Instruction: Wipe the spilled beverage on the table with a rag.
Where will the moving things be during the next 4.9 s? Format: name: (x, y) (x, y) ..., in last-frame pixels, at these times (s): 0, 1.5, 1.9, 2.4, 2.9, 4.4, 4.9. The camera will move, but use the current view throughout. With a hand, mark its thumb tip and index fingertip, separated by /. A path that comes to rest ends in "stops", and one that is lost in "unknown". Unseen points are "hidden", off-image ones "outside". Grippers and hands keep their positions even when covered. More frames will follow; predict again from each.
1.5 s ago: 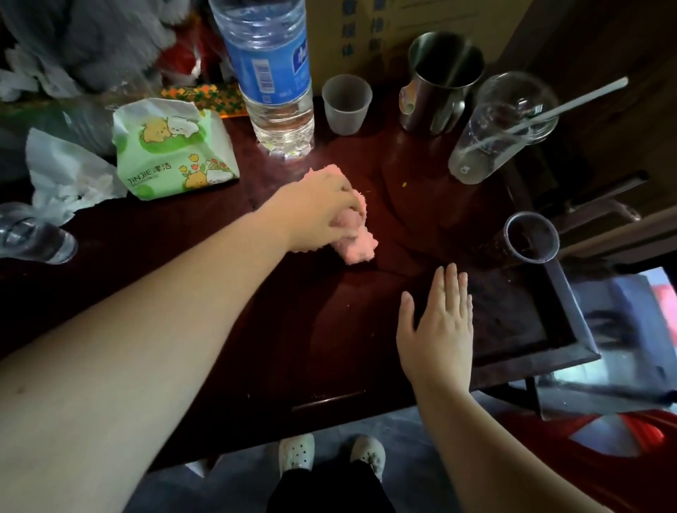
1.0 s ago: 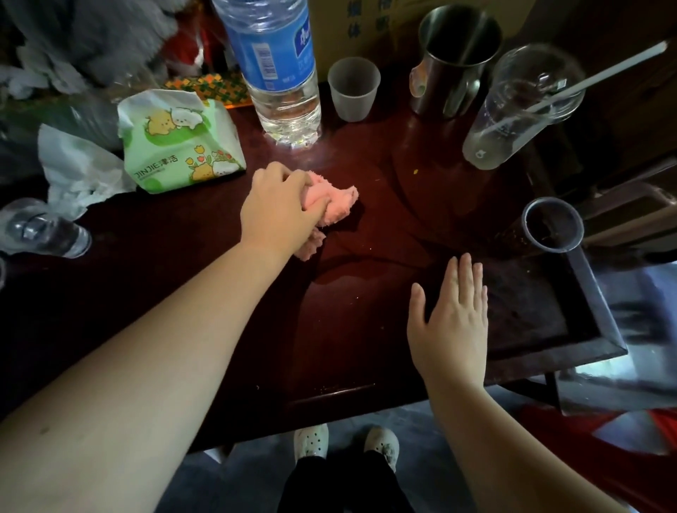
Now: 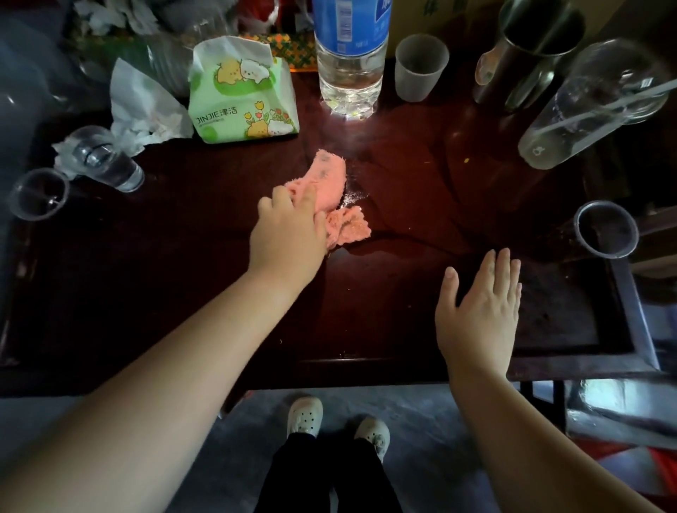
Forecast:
pink rag: (323, 203) (376, 212) (376, 212) (373, 201) (412, 175) (393, 196) (384, 168)
left hand: (320, 210)/(308, 182) (310, 241)/(279, 205) (292, 261)/(266, 223) stops
right hand: (452, 269)/(498, 250) (455, 270)/(497, 250) (443, 270)/(484, 239) (362, 205)/(356, 183) (408, 176)/(392, 151) (399, 181)/(423, 155) (371, 162)/(398, 138)

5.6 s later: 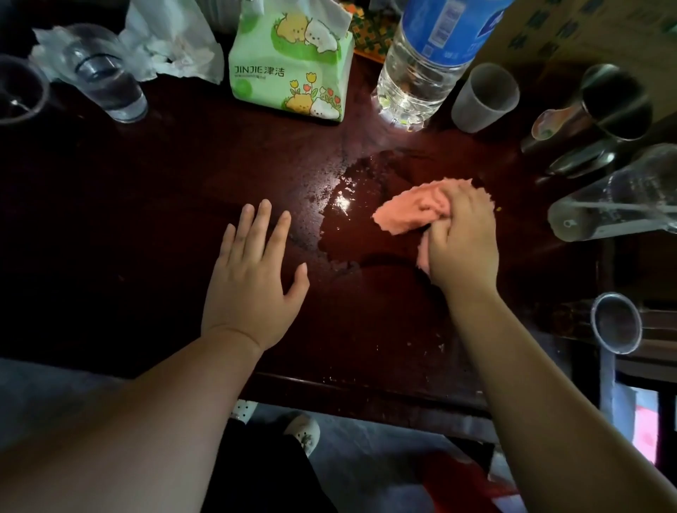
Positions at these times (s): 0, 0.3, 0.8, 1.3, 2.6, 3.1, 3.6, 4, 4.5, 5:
pink rag: (436, 215) (366, 177) (356, 229) (360, 226) (399, 240) (405, 186) (408, 253) (337, 239) (116, 251) (14, 224)
left hand: (302, 259)/(281, 210) (302, 260)/(283, 209) (297, 259)/(282, 211) (384, 262)/(377, 203) (407, 271)/(423, 247) (440, 200)/(436, 171) (410, 278)/(427, 263) (338, 271)/(350, 250) (116, 291)/(124, 237) (19, 264)/(12, 195)
right hand: (443, 223)/(440, 192) (363, 175)/(353, 161) (444, 306)/(479, 279) (464, 322)/(501, 309) (463, 323)/(499, 307) (465, 323)/(502, 306) (465, 327)/(502, 307) (459, 323)/(498, 307) (295, 342)/(309, 304) (154, 348)/(190, 291)

